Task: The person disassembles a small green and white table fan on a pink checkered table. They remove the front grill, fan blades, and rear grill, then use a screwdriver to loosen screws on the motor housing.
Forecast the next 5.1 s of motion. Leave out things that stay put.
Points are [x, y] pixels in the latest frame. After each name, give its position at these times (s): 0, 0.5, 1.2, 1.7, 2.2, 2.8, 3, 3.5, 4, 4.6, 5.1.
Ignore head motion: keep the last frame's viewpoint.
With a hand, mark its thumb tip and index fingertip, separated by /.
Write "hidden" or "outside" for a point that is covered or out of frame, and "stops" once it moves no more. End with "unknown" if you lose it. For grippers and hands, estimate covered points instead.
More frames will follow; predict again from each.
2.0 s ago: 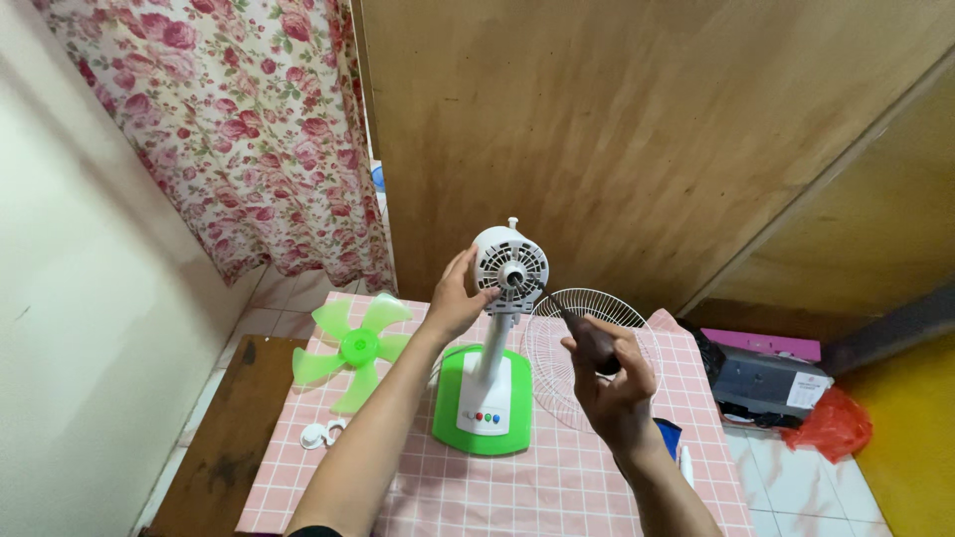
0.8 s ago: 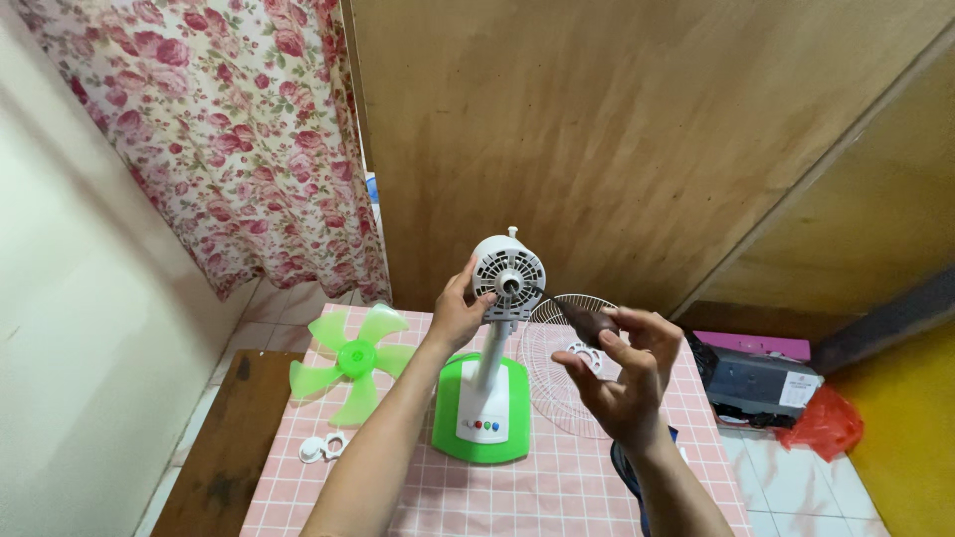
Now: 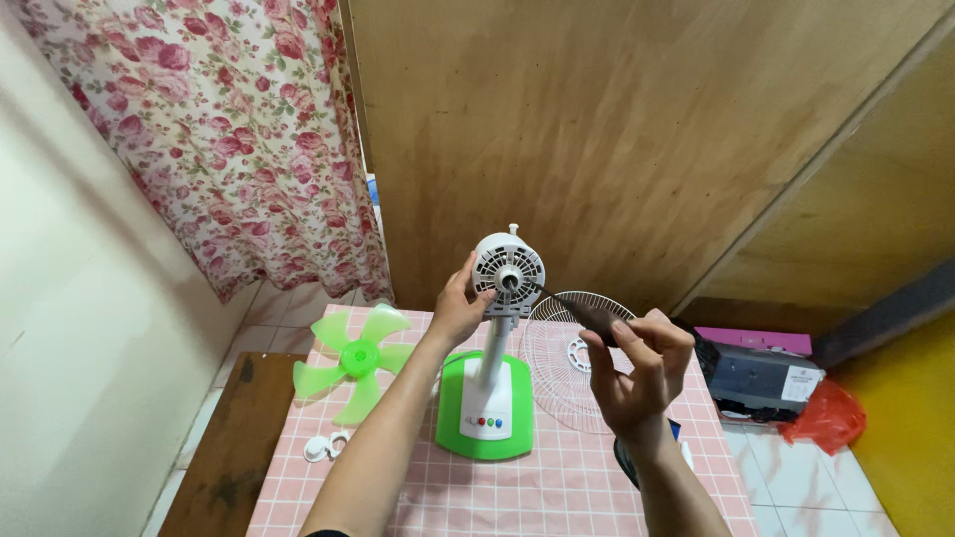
dark-handled screwdriver: [582, 312] [584, 305] [589, 325] [569, 341] [567, 339] [563, 341] [562, 342] [558, 344] [553, 339] stops
right hand: [593, 331]/[620, 319] [603, 328]/[620, 313] [601, 340]/[629, 325] [577, 354]/[605, 346] [574, 356]/[600, 346] [571, 360]/[596, 350] [570, 362]/[594, 353] [566, 369]/[591, 357] [551, 375]/[587, 362] [568, 365]/[578, 349] [546, 359]/[574, 342]

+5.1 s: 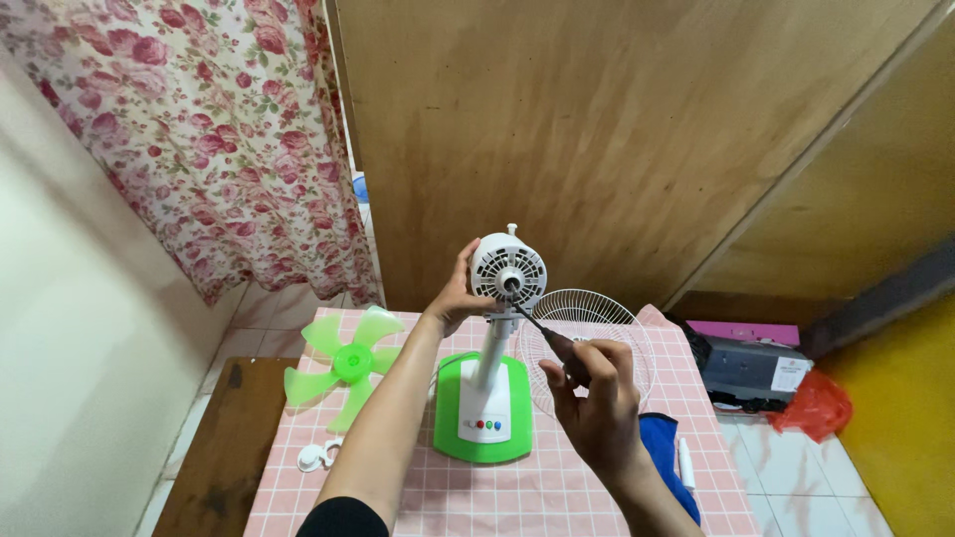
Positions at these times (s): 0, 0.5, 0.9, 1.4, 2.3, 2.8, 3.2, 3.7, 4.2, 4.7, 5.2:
dark-handled screwdriver: [552, 337] [547, 342] [544, 342] [551, 336] [556, 332] [545, 361] [547, 360] [542, 365] [533, 355] [521, 343] [526, 336]
left hand: [497, 306]/[475, 239] [493, 306]/[474, 242] [497, 308]/[470, 241] [498, 309]/[471, 241] [538, 357]/[529, 317] [542, 364]/[547, 335] [541, 359]/[548, 338] [531, 362]/[538, 343] [520, 352]/[529, 328] [504, 304]/[475, 236] [509, 297]/[485, 242]
right hand: [548, 364]/[578, 347] [552, 372]/[560, 362] [542, 378]/[571, 349] [568, 370]/[589, 353] [579, 365]/[588, 353] [551, 399]/[567, 378] [553, 403]/[568, 383] [538, 398]/[560, 376] [523, 382]/[544, 358] [505, 387]/[542, 372] [526, 369]/[549, 359]

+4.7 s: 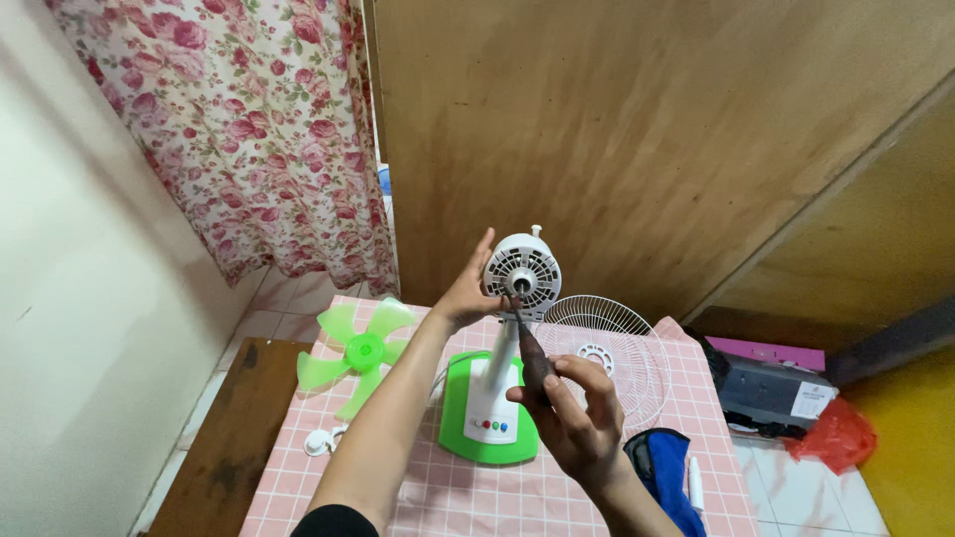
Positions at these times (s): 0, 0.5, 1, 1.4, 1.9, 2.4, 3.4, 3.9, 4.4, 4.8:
dark-handled screwdriver: [530, 346] [535, 340] [536, 334] [534, 343] [540, 338] [556, 326] [561, 327] [576, 336] [601, 328] [600, 321]
left hand: [515, 305]/[490, 234] [521, 298]/[500, 241] [524, 298]/[497, 242] [522, 298]/[490, 240] [502, 295]/[486, 262] [501, 293]/[487, 270] [501, 290]/[483, 270] [500, 290]/[482, 270] [519, 307]/[502, 235] [539, 303]/[524, 231]
right hand: [511, 389]/[549, 377] [533, 372]/[557, 364] [549, 379]/[553, 366] [569, 382]/[556, 354] [532, 365]/[569, 358] [570, 359]/[591, 353] [576, 357]/[604, 344] [588, 360]/[623, 347] [615, 350]/[655, 341] [609, 341]/[646, 331]

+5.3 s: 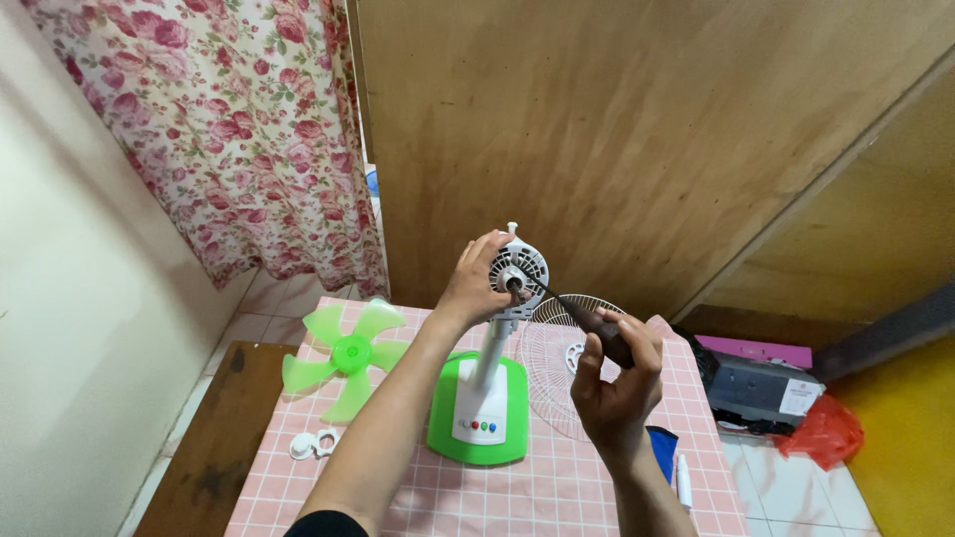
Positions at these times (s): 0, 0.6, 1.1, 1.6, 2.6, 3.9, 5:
dark-handled screwdriver: [577, 313] [566, 313] [565, 305] [569, 294] [566, 304] [572, 324] [547, 332]
left hand: [527, 297]/[511, 235] [524, 294]/[510, 238] [523, 290]/[510, 237] [520, 291]/[507, 235] [529, 315]/[531, 249] [547, 297]/[548, 289] [524, 300]/[529, 281]
right hand: [591, 335]/[626, 325] [561, 342]/[609, 337] [572, 341]/[596, 331] [584, 330]/[607, 315] [590, 330]/[590, 321] [548, 332]/[576, 307] [529, 310]/[533, 301]

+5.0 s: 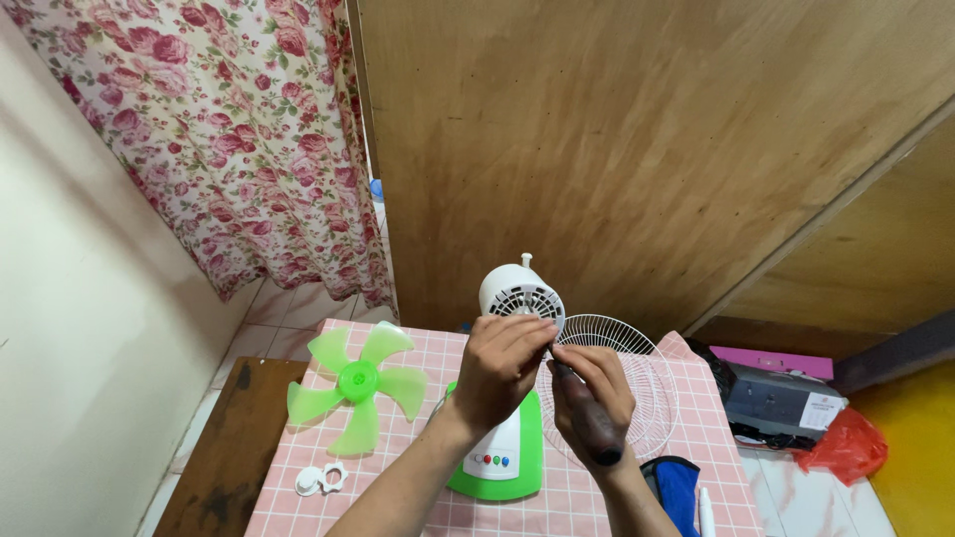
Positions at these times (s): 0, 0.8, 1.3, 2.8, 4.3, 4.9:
dark-handled screwdriver: [571, 388] [630, 402] [643, 412] [614, 398] [615, 400] [634, 415]
left hand: [544, 347]/[550, 328] [520, 310]/[525, 306] [527, 305]/[528, 298] [519, 306]/[524, 298] [523, 309]/[523, 290] [491, 327]/[487, 316]
right hand: [551, 361]/[555, 355] [594, 374]/[603, 368] [607, 387]/[612, 381] [576, 366]/[584, 358] [581, 371]/[587, 364] [599, 392]/[607, 383]

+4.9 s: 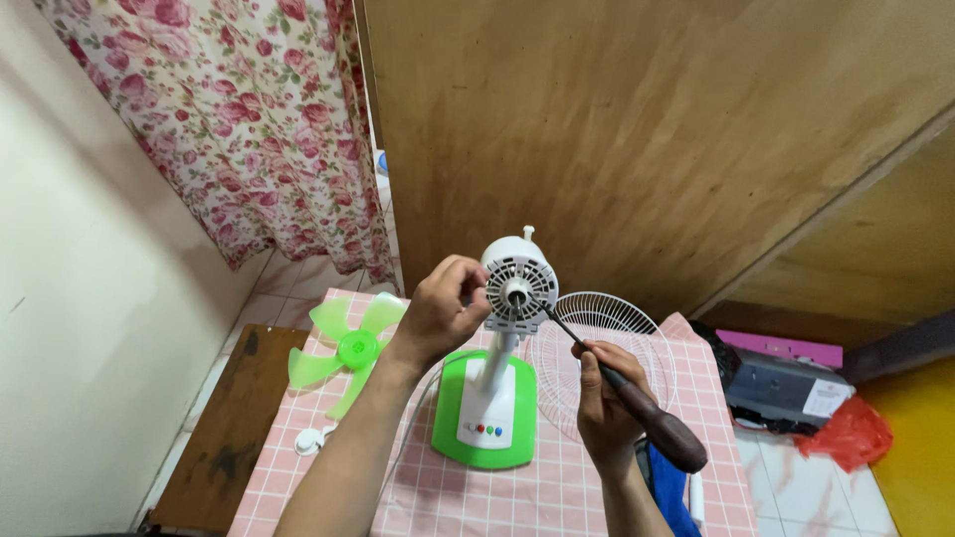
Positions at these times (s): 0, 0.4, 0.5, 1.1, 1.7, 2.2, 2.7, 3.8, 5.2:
dark-handled screwdriver: [619, 383] [654, 450] [652, 456] [620, 467] [618, 479] [597, 492] [585, 469] stops
small metal screw: hidden hidden [499, 425] [537, 462] [567, 491] [567, 491] [567, 491] [567, 491] hidden
left hand: [483, 292]/[479, 282] [485, 395]/[485, 390] [494, 422]/[498, 419] [562, 476]/[558, 480] [550, 483]/[546, 478] [546, 497]/[539, 483] [485, 353]/[472, 340] [479, 290]/[477, 274] [488, 298]/[477, 271]
right hand: [586, 360]/[594, 352] [616, 428]/[624, 422] [617, 442]/[622, 439] [614, 484]/[625, 492] [612, 498]/[621, 502] [602, 503]/[605, 499] [581, 391]/[584, 384] [550, 306]/[555, 292] [537, 303]/[544, 298]

